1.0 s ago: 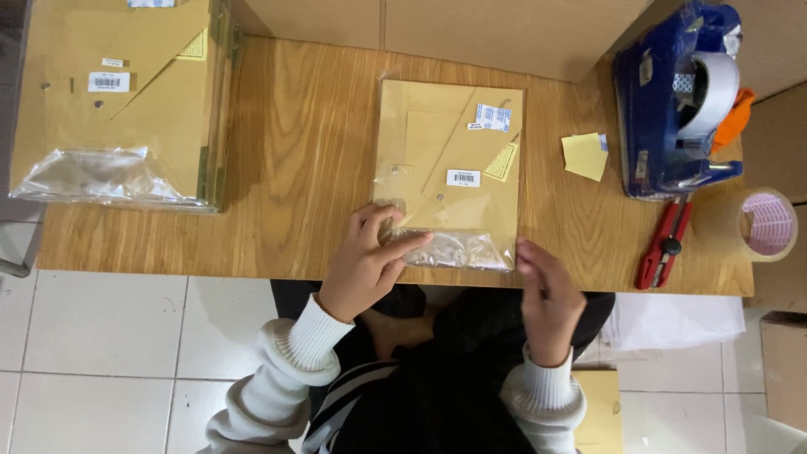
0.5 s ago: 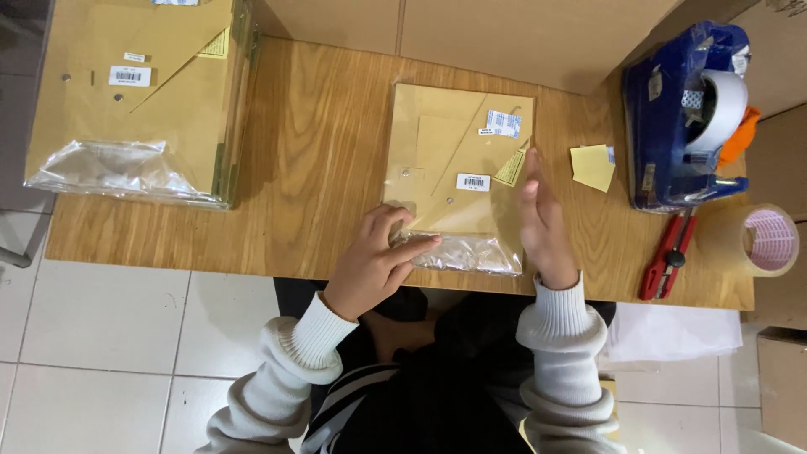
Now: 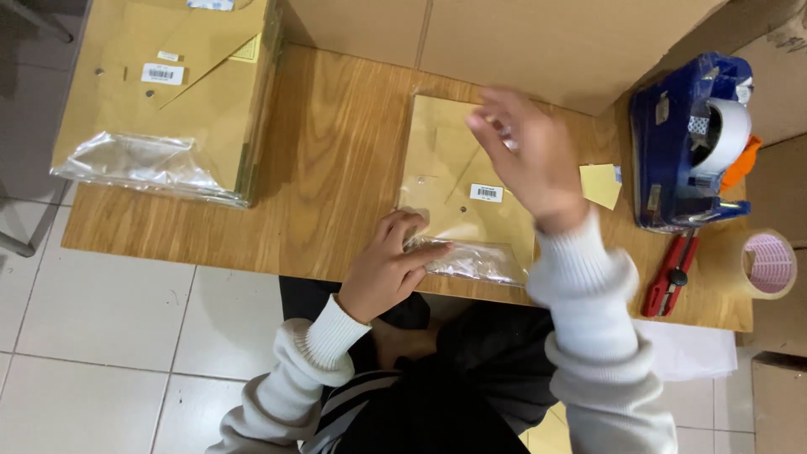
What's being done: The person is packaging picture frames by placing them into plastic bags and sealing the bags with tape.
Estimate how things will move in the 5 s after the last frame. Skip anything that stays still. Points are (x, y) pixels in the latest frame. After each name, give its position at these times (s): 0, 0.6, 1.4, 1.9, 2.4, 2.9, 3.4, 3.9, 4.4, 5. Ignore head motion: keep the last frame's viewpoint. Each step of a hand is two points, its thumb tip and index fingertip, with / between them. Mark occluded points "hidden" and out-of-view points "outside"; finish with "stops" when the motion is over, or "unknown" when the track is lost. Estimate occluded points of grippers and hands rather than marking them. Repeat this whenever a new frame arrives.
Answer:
strip of clear tape: hidden hidden hidden hidden hidden hidden (739, 179) (736, 185) (719, 204) (724, 211)
right hand: (469, 120)/(478, 91) (433, 93)/(442, 87) (459, 106)/(473, 92) (758, 167)/(740, 199) (730, 168)/(711, 198) (734, 175)/(730, 187) (733, 177)/(743, 189) (744, 179)/(739, 178) (753, 178)/(752, 185) (747, 210)/(744, 225)

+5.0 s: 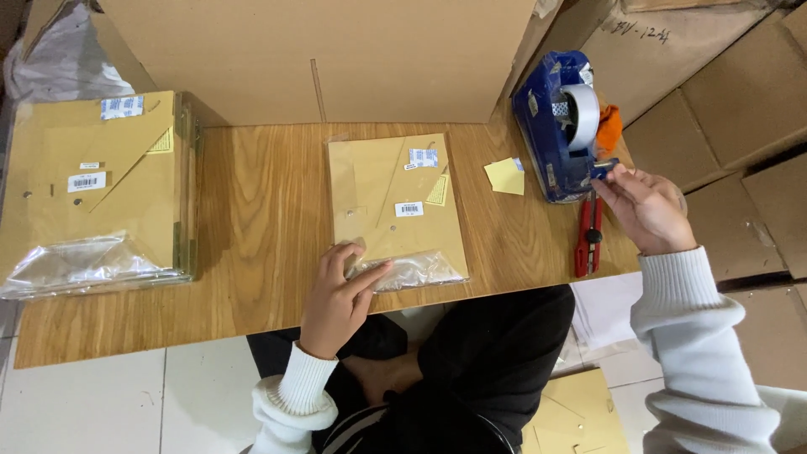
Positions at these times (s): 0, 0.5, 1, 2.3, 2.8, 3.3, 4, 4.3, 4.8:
right hand: (618, 167)/(618, 179) (616, 176)/(618, 185) (619, 176)/(615, 182) (611, 178)/(596, 192) (619, 185)/(590, 199) (619, 164)/(593, 180) (613, 164)/(599, 178) (605, 169)/(594, 181) (597, 175)/(587, 183)

